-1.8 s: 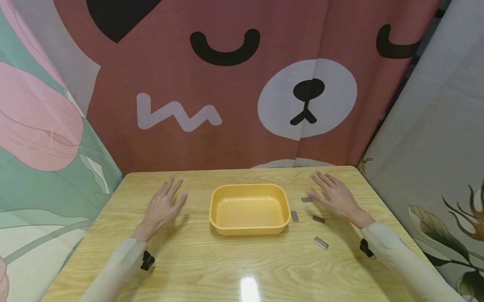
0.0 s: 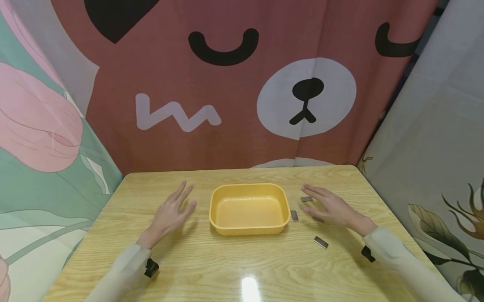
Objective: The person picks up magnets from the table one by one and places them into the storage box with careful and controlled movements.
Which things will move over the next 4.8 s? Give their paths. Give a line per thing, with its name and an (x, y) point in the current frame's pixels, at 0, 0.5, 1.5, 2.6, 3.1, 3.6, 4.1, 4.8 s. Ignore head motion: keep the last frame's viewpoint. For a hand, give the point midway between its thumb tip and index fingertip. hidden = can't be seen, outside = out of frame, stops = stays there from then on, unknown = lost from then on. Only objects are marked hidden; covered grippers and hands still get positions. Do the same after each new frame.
left hand: (195, 194) (197, 197) (204, 201) (210, 203) (212, 204) unknown
right hand: (306, 199) (304, 202) (298, 213) (296, 215) (296, 216) stops

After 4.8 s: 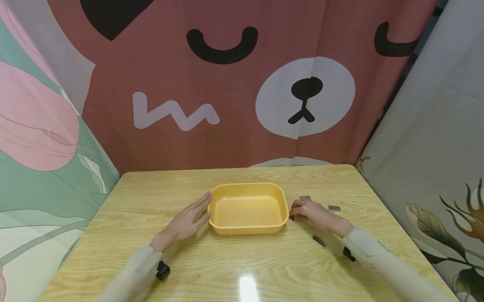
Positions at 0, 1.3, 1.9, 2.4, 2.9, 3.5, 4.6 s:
small rectangular silver magnet: (292, 218) (292, 218) (292, 218) (293, 218) (294, 218) (296, 216) (297, 205)
right hand: (293, 219) (294, 219) (294, 219) (296, 219) (298, 218) (300, 215) (301, 206)

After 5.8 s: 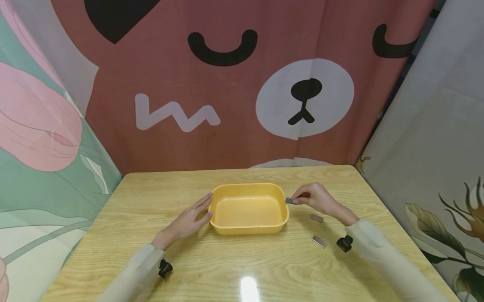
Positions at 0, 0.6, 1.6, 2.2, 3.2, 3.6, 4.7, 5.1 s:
small rectangular silver magnet: (290, 200) (282, 203) (272, 205) (267, 205) (256, 208) (253, 210) (243, 215) (240, 217)
right hand: (295, 201) (286, 203) (277, 205) (271, 206) (261, 210) (257, 211) (247, 216) (243, 217)

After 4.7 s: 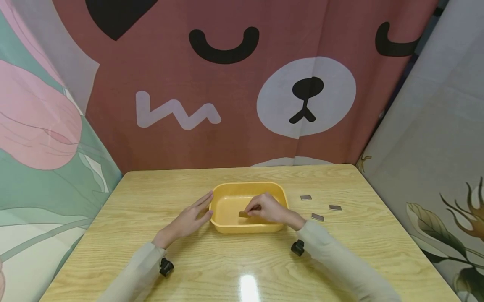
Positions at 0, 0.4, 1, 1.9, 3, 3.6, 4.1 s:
small rectangular silver magnet: (244, 214) (240, 216) (235, 219) (231, 222) stops
right hand: (248, 215) (244, 216) (239, 219) (235, 222) stops

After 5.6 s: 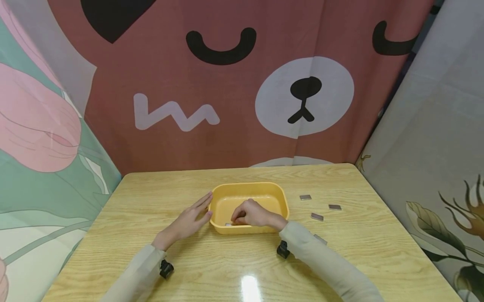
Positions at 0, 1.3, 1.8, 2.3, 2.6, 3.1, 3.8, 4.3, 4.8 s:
right hand: (235, 222) (240, 219) (245, 218) (249, 216) (251, 216) (255, 215) (262, 213) (269, 209) (277, 211)

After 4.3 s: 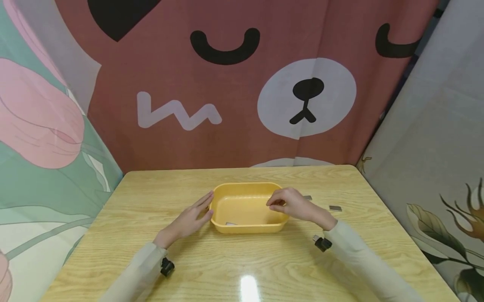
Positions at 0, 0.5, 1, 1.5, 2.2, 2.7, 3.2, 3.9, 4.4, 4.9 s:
right hand: (270, 209) (278, 211) (281, 212) (285, 213) (291, 216) (294, 218) (299, 221) (307, 225) (311, 228) (315, 235)

